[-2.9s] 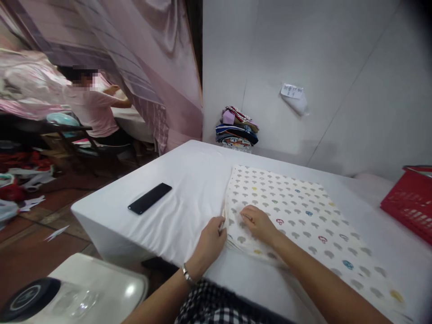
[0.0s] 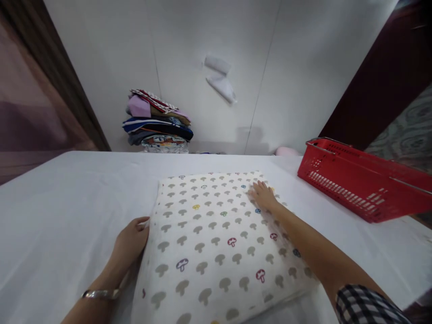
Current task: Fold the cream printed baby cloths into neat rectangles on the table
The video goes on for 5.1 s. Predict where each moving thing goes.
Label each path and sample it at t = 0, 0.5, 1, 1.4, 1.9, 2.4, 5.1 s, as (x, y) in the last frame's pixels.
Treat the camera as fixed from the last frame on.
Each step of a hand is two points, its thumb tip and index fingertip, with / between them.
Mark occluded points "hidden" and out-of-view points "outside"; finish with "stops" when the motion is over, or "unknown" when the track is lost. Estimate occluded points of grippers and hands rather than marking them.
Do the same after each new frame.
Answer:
cream mushroom-print baby cloth: (219, 225) (222, 227) (228, 221) (231, 213) (229, 221) (225, 222) (222, 224)
right hand: (250, 191)/(252, 184) (242, 181)/(244, 175) (227, 178)/(228, 172) (188, 205)/(186, 193) (161, 244)/(159, 224) (171, 192)/(170, 195) (169, 194)/(167, 194)

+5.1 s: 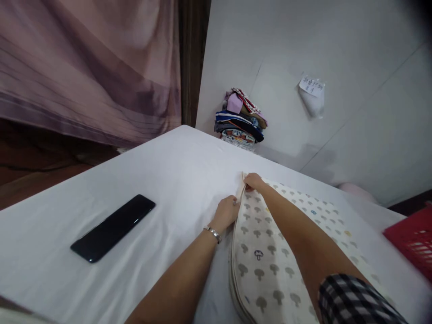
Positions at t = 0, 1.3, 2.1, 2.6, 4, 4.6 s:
cream mushroom-print baby cloth: (294, 236) (290, 231) (291, 229) (291, 229) (285, 230) (280, 233)
left hand: (239, 203)/(238, 201) (242, 184)/(239, 182) (237, 179)/(238, 178) (240, 179)/(239, 179) stops
right hand: (244, 183)/(243, 183) (245, 183)/(245, 180) (243, 180)/(242, 178) (242, 179)/(243, 179) (255, 182)/(255, 176) (282, 190)/(283, 184)

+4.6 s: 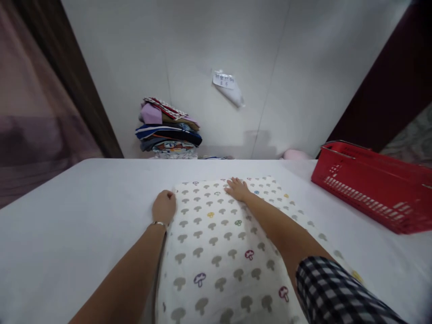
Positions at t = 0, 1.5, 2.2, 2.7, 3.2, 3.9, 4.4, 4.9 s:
cream mushroom-print baby cloth: (236, 232) (235, 229) (248, 234) (237, 223) (245, 235) (258, 240) (271, 271) (267, 268)
left hand: (173, 195)/(174, 196) (180, 215)/(176, 208) outside/(211, 303) unknown
right hand: (226, 188)/(228, 181) (291, 227)/(289, 214) (354, 250)/(350, 255) (353, 269)/(359, 275) (350, 269)/(361, 280) (339, 266)/(331, 254) outside outside

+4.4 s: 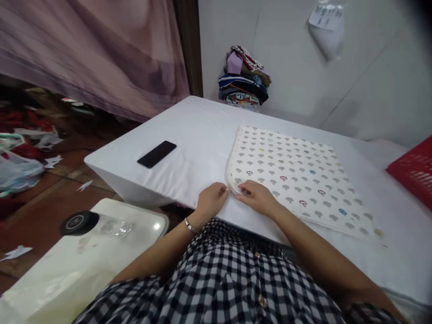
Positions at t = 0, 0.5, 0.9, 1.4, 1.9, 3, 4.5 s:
cream mushroom-print baby cloth: (294, 171) (292, 169) (293, 168) (295, 169) (294, 167) (291, 169) (269, 155)
left hand: (227, 192)/(226, 190) (236, 184)/(231, 180) (239, 180)/(237, 183) (239, 181)/(237, 183) (238, 180)/(236, 184) (234, 182)/(232, 185) (236, 190)/(236, 190)
right hand: (237, 197)/(238, 193) (242, 188)/(239, 190) (242, 185)/(241, 189) (245, 183)/(244, 184) (239, 190)/(237, 189) (241, 188)/(240, 189) (238, 138)/(239, 139)

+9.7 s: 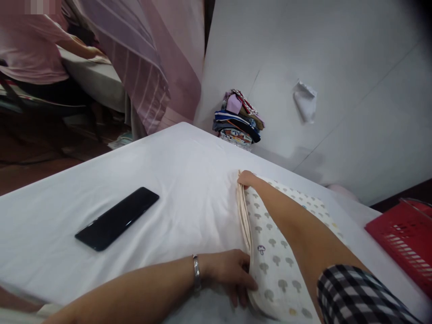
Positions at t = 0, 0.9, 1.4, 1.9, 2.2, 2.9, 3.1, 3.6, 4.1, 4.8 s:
cream mushroom-print baby cloth: (290, 232) (290, 234) (293, 236) (292, 235) (300, 240) (302, 237) (298, 233) (287, 229) (290, 229) (332, 262)
left hand: (260, 294)/(257, 291) (261, 296)/(255, 295) (256, 293)/(255, 293) (249, 293)/(243, 298) (251, 289)/(248, 298) (242, 301)/(243, 305) (241, 302)/(245, 306) unknown

